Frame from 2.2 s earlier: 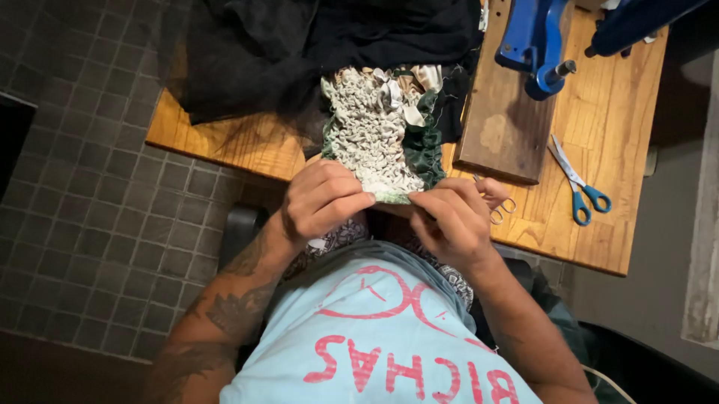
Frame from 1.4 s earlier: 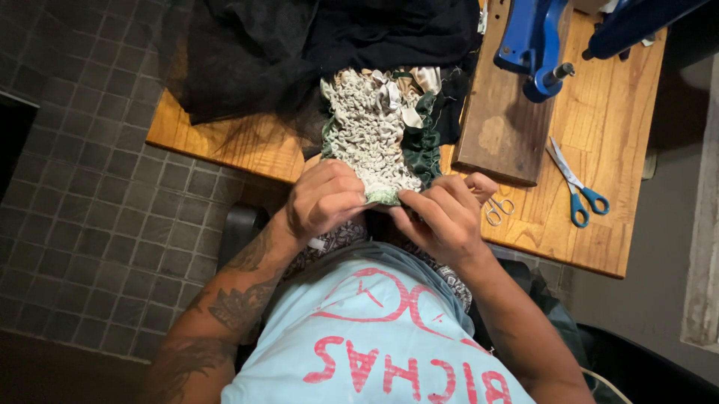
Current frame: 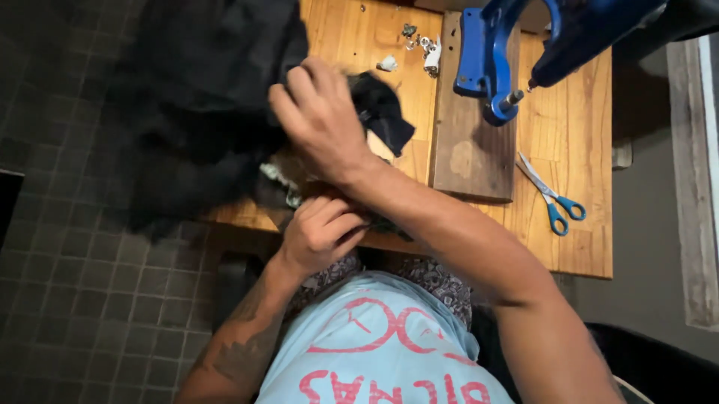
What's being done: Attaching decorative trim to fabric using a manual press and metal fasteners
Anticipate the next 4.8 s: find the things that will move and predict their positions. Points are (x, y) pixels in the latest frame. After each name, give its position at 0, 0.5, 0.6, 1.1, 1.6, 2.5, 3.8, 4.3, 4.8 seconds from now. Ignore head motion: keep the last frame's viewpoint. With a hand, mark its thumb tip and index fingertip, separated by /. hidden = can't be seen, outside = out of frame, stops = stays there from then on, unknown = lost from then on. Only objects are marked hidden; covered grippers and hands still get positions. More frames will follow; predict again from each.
green and cream ruched fabric: (326, 185) (341, 173) (340, 170) (334, 166) (336, 167) (339, 168) (340, 176) (333, 180) (329, 180)
black sheer fabric: (208, 107) (212, 122) stops
small pale fabric scrap: (386, 64) (386, 64) (386, 64) (386, 64) (392, 99) hidden hidden hidden hidden
small metal fastener: hidden hidden hidden hidden hidden hidden (426, 56) (380, 207) (378, 210)
left hand: (363, 224)/(363, 221) (364, 217)/(363, 214) (364, 217)/(363, 214) (362, 215)/(360, 213) (364, 217)/(363, 210) (366, 215)/(364, 210) (362, 215)/(361, 215) (369, 220)/(373, 208) (379, 230)/(377, 209)
right hand: (277, 101)/(283, 93) (382, 35)/(405, 15) (428, 55)/(429, 48) (421, 24)/(421, 27) (401, 114)/(399, 109) (407, 166)/(421, 160) (421, 78)/(418, 72) (378, 223)/(388, 205) (379, 221)/(394, 208)

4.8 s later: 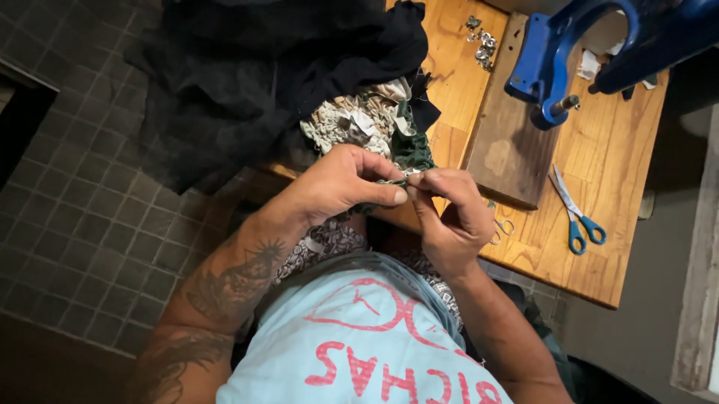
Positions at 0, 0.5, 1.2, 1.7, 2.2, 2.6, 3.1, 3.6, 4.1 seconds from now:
left hand: (404, 198)/(405, 180) (400, 184)/(408, 181) (391, 187)/(395, 190) (380, 195)/(398, 188) (379, 195)/(396, 185) (379, 193)/(396, 185) (398, 209)/(399, 184) stops
right hand: (408, 186)/(428, 173) (411, 187)/(422, 182) (421, 194)/(421, 195) (409, 196)/(411, 199) (407, 189)/(406, 197) (406, 193)/(399, 199) (401, 207)/(401, 201) (407, 205)/(409, 201) (407, 199)/(420, 187)

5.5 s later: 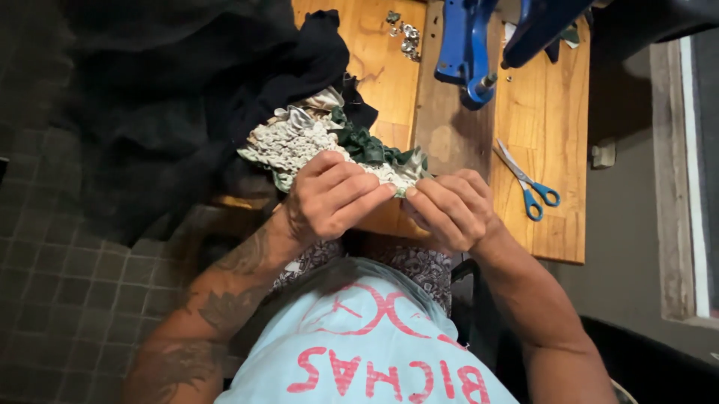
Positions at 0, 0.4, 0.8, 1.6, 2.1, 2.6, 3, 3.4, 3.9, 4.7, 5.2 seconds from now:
green and cream ruched fabric: (326, 146) (318, 136) (328, 123) (372, 83) (374, 85) (372, 82) (375, 82) stops
small silver scissors: (454, 207) (454, 207) (454, 207) (454, 207) (454, 207) (454, 207) (454, 207) (454, 207) (454, 207) (454, 207) (450, 228)
left hand: (392, 186)/(391, 190) (404, 164)/(407, 161) (438, 129)/(447, 119) (515, 51)/(518, 35) (498, 64)/(501, 55) (499, 72)/(501, 65) (502, 77)/(504, 68) (507, 71)/(505, 70) (495, 81)/(502, 68) (489, 94)/(496, 73) (489, 87)/(495, 74)
right hand: (411, 204)/(409, 192) (412, 171)/(414, 164) (444, 125)/(447, 121) (509, 66)/(514, 55) (502, 70)/(511, 70) (502, 78)/(511, 76) (509, 81)/(507, 79) (502, 80)/(507, 79) (504, 74)/(506, 72) (455, 191)/(463, 180) (469, 249)/(460, 228)

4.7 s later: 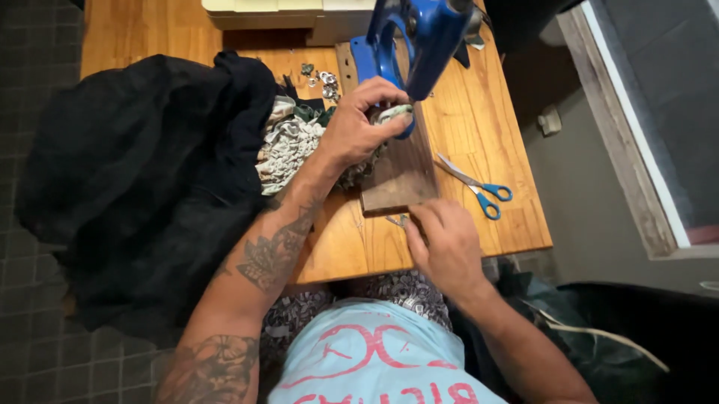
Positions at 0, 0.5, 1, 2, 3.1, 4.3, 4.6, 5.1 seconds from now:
small silver scissors: (397, 222) (416, 253) (427, 258) (421, 134) (412, 125) (412, 137) (404, 134) (421, 136)
right hand: (407, 220)/(410, 209) (439, 269)/(423, 253) (420, 267)/(414, 243) (435, 129)/(412, 127) (431, 116)/(407, 124) (415, 151)/(407, 143) (403, 151)/(397, 141) (426, 148)/(424, 152)

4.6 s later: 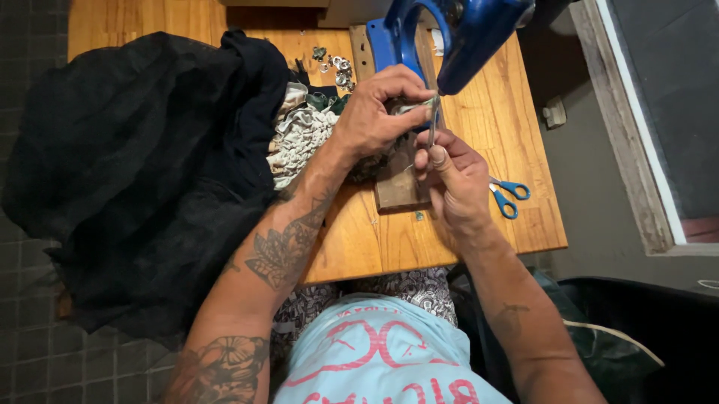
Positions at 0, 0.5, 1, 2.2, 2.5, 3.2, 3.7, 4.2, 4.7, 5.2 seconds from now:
small silver scissors: (433, 130) (447, 132) (438, 162) (449, 122) (450, 120) (447, 123) (456, 113) (449, 109) (444, 128) (441, 130)
right hand: (430, 148)/(422, 137) (451, 145)/(449, 149) (443, 186)/(441, 166) (473, 119)/(447, 119) (478, 116)/(445, 115) (468, 115)/(434, 115) (476, 90)/(442, 109) (489, 104)/(447, 112) (449, 150)/(442, 122) (444, 150)/(439, 138)

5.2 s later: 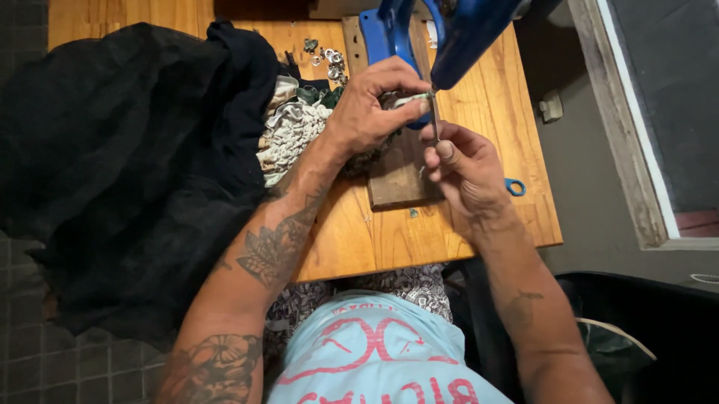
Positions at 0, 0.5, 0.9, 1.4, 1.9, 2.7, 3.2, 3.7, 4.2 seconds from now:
small silver scissors: (436, 126) (473, 113) hidden hidden hidden hidden hidden hidden hidden
left hand: (426, 103)/(431, 94) (425, 107)/(428, 96) (430, 104)/(433, 93) (429, 107)/(433, 92) (428, 97)/(430, 96) (425, 95)/(419, 106) (425, 94)/(420, 104) (427, 91)/(416, 104) (425, 101)/(429, 89)
right hand: (439, 146)/(434, 133) (476, 130)/(482, 95) (479, 138)/(475, 142) (444, 108)/(436, 99) (449, 106)/(435, 100) (441, 107)/(436, 101) (447, 101)/(434, 103) stops

